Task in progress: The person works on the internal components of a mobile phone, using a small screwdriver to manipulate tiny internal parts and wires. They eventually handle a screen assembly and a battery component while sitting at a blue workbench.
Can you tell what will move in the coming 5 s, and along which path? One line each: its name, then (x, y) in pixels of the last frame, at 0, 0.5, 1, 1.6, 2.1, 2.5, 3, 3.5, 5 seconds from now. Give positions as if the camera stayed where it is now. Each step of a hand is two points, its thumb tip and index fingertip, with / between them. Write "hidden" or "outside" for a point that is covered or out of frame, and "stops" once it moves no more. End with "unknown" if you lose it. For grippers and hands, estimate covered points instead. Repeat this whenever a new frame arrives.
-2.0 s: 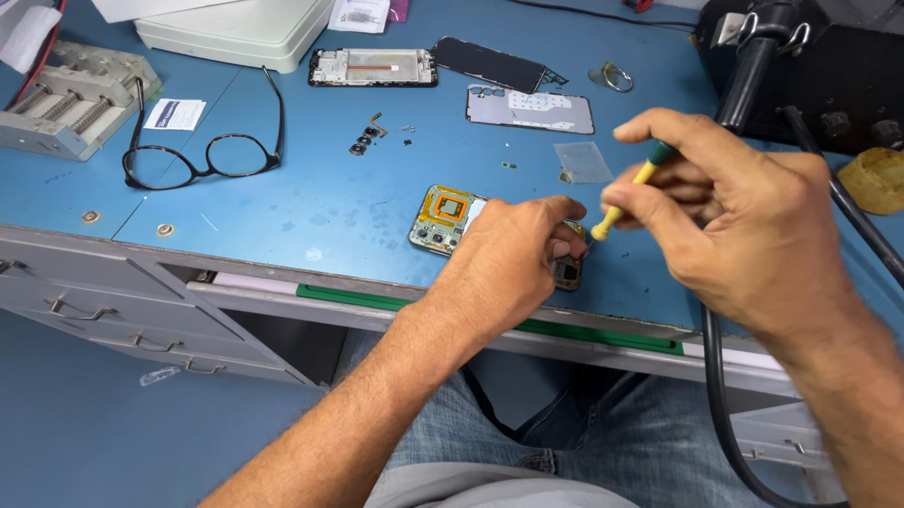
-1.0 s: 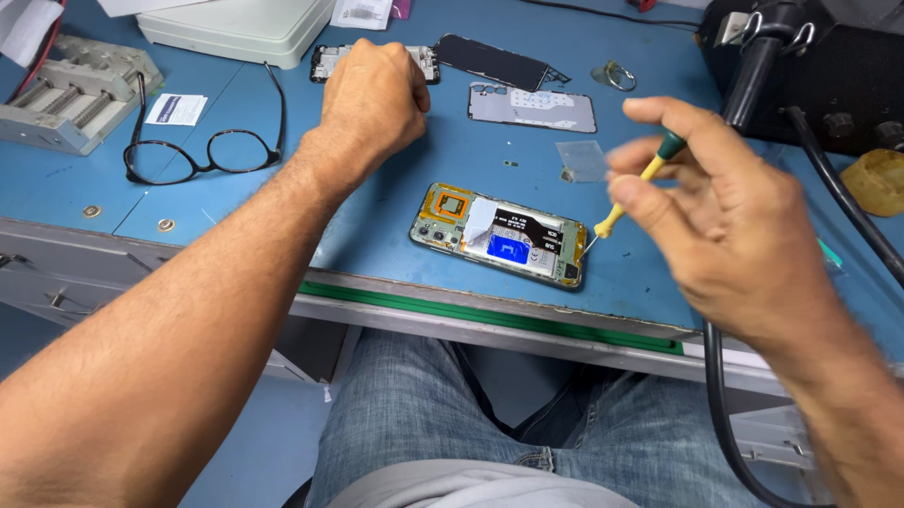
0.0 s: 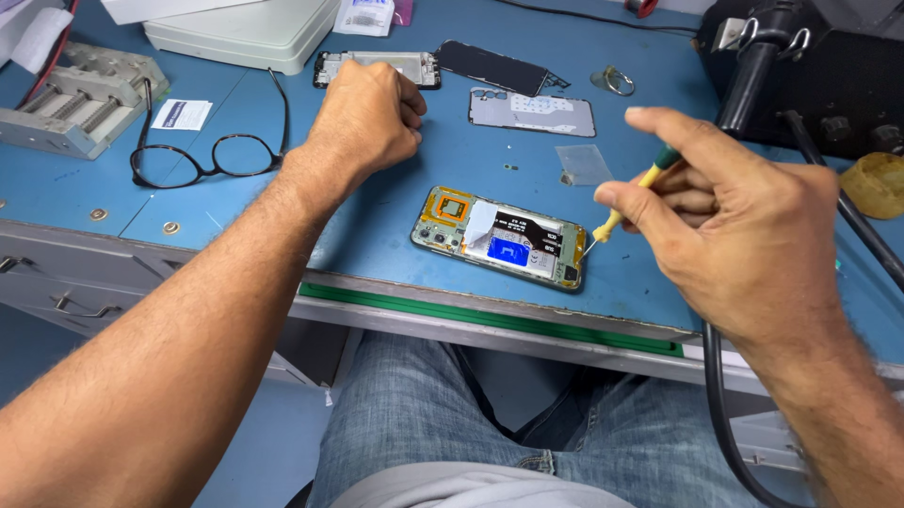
yellow screwdriver with green cap: (633, 193) (634, 194) (633, 196) (637, 189) (685, 187) (697, 157) (645, 201) (638, 217) (644, 220)
left hand: (405, 128)/(416, 111) (411, 122)/(420, 112) (415, 77)/(440, 43) (562, 245)/(572, 230) (558, 263)/(596, 256) (586, 225)/(611, 223) (558, 271)/(589, 238) (548, 274)/(580, 242) (554, 286)/(578, 238)
right hand: (617, 189)/(635, 126) (616, 182)/(628, 123) (622, 182)/(639, 122) (629, 169)/(640, 98) (698, 155)/(716, 95) (715, 120)/(740, 57) (641, 202)/(644, 148) (617, 230)/(640, 158) (640, 231)/(646, 140)

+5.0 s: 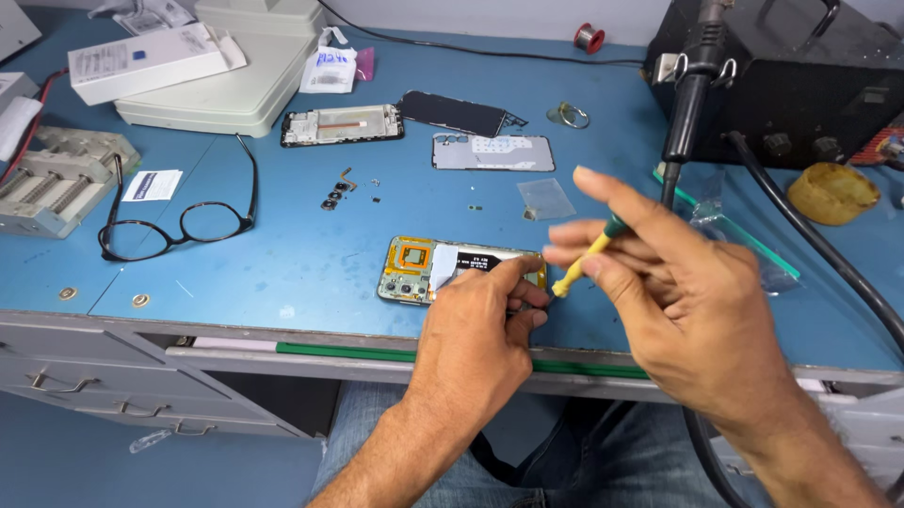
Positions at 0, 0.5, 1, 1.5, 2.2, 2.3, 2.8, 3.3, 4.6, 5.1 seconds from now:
yellow screwdriver with green cap: (590, 253) (591, 254) (587, 254) (617, 198) (637, 208) (635, 204) (638, 189) (649, 106) (578, 229) (566, 244)
left hand: (525, 317)/(541, 269) (527, 323)/(543, 273) (521, 321)/(542, 270) (328, 200)/(327, 167) (364, 172)/(375, 164) (367, 175)/(376, 166) (352, 150)/(355, 147) (516, 189)/(532, 171) (505, 295)/(527, 218) (493, 295)/(519, 232)
right hand: (588, 263)/(582, 181) (587, 266)/(577, 183) (574, 266)/(570, 188) (611, 187)/(639, 114) (635, 199)/(655, 141) (632, 194)/(652, 135) (630, 176)/(648, 117) (661, 79)/(693, 0) (573, 232)/(568, 180) (557, 250)/(555, 201)

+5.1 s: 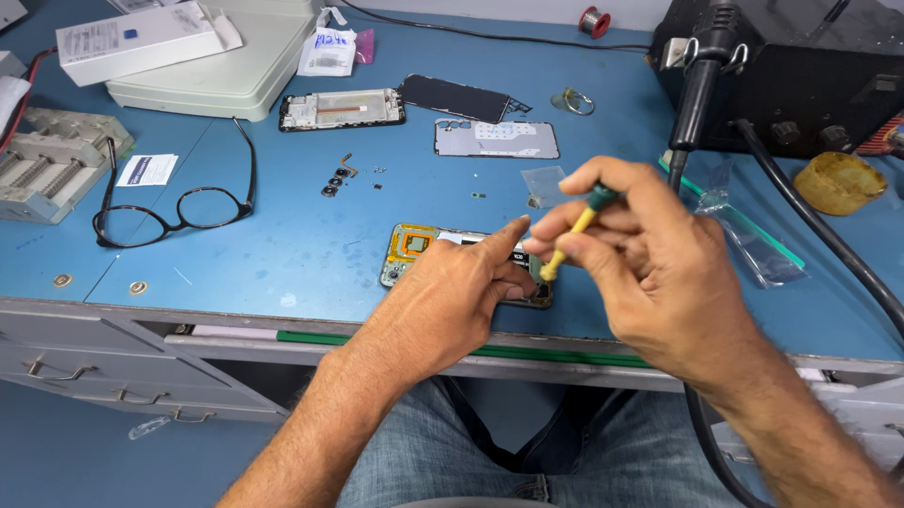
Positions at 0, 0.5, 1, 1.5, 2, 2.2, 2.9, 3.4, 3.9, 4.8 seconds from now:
yellow screwdriver with green cap: (576, 230) (571, 227) (571, 229) (572, 234) (563, 238) (563, 236) (587, 79) (567, 91) (518, 100) (453, 166)
left hand: (499, 282)/(526, 218) (427, 179)/(438, 127) (375, 163)/(385, 152) (379, 175)/(380, 155) (380, 144)/(379, 120) (396, 111)/(389, 108) (477, 184)/(498, 179) (479, 187)/(503, 185) (459, 198)/(476, 194) (426, 217)/(435, 191)
right hand: (567, 236)/(566, 185) (562, 223)/(555, 158) (564, 235)/(554, 159) (561, 241)/(548, 164) (552, 235)/(540, 172) (558, 235)/(534, 170) (585, 54)/outside (560, 70)/outside (504, 91)/(517, 33) (444, 169)/(431, 119)

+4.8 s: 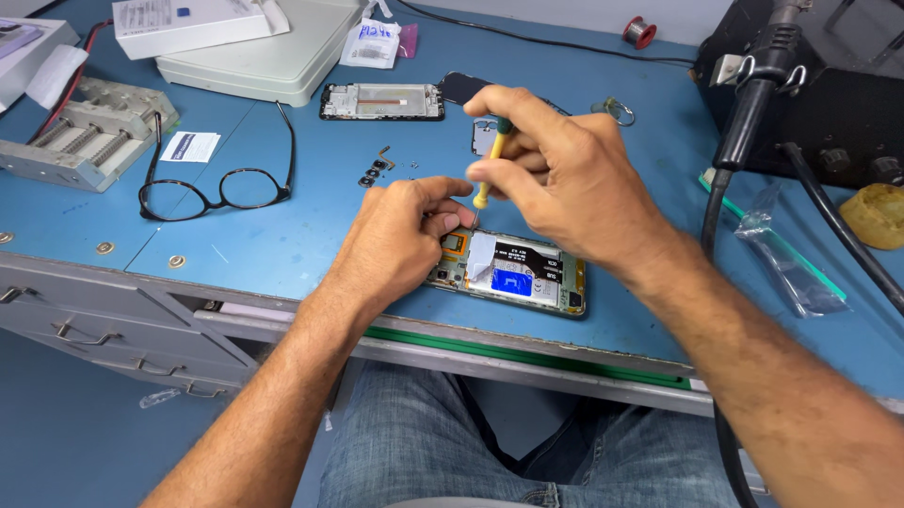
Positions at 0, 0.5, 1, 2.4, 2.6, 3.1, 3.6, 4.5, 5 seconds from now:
yellow screwdriver with green cap: (492, 164) (496, 168) (535, 177) (532, 173) (533, 175) (534, 169) (621, 77) (587, 122) (539, 185)
opened phone with exposed battery: (504, 270) (496, 272) (535, 282) stops
left hand: (457, 213)/(467, 187) (469, 309)/(450, 173) (497, 321)/(476, 190) (395, 99)/(392, 105) (392, 78)/(403, 87) (412, 102)/(434, 106) (488, 132)/(519, 143) (512, 202)/(519, 184) (484, 251)/(508, 191)
right hand: (482, 166)/(474, 116) (492, 166)/(474, 91) (529, 170)/(520, 104) (522, 177)/(520, 105) (526, 168)/(515, 99) (524, 170)/(518, 95) (616, 66)/outside (570, 119)/(584, 57) (541, 189)/(526, 127)

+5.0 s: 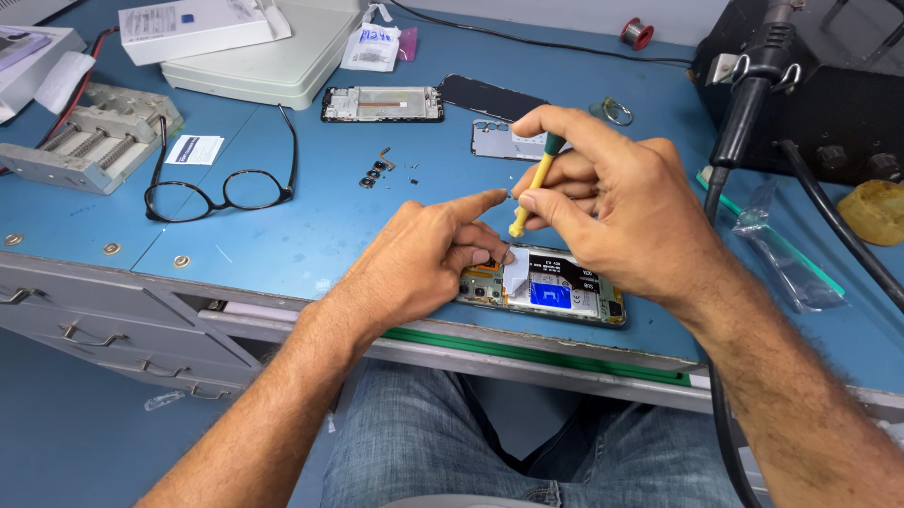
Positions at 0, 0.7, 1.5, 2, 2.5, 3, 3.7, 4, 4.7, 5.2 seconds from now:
yellow screwdriver with green cap: (535, 185) (532, 192) (521, 193) (528, 191) (561, 129) (551, 126) (496, 160) (484, 173) stops
left hand: (482, 251)/(506, 192) (399, 166)/(411, 126) (412, 155)/(415, 142) (432, 114)/(430, 106) (491, 218)/(509, 217) (486, 209)/(502, 207) (451, 223)/(466, 205) (449, 222)/(460, 205) (390, 163)/(418, 153) (401, 129)/(413, 113)
right hand: (538, 189)/(522, 128) (519, 190)/(523, 135) (512, 196)/(496, 125) (514, 185)/(505, 118) (552, 129)/(565, 48) (541, 124)/(548, 48) (490, 164)/(486, 108) (463, 177)/(467, 118) (476, 162)/(461, 94) (473, 165)/(457, 93)

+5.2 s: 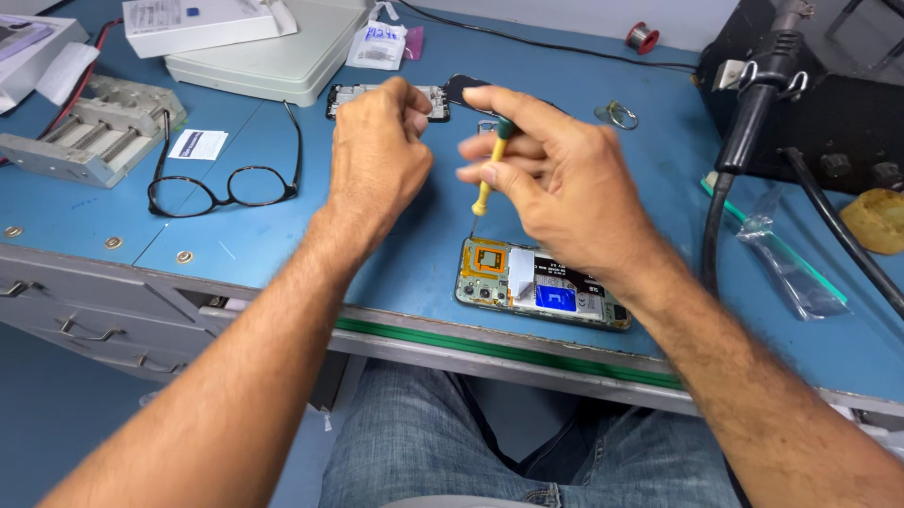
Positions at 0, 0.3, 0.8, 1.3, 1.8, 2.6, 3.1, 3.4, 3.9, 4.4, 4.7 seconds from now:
yellow screwdriver with green cap: (492, 169) (494, 171) (497, 166) (521, 136) (515, 141) (483, 211) (485, 219) (484, 224) (481, 222) (480, 219) (471, 217)
left hand: (405, 125)/(418, 110) (409, 129)/(407, 127) (435, 207)/(438, 190) (458, 226)/(468, 207) (455, 230)/(468, 220) (443, 280)/(456, 259) (427, 247)/(432, 223) (365, 180)/(365, 160) (386, 174)/(386, 165) (404, 184)/(399, 187) (412, 210)/(423, 200)
right hand: (480, 163)/(465, 89) (481, 165)/(481, 110) (484, 160)/(486, 105) (515, 133)/(520, 56) (512, 141)/(512, 57) (487, 216)/(466, 162) (474, 211)/(458, 154) (460, 228)/(456, 161) (461, 235)/(459, 158) (464, 223)/(465, 147) (462, 215)/(452, 143)

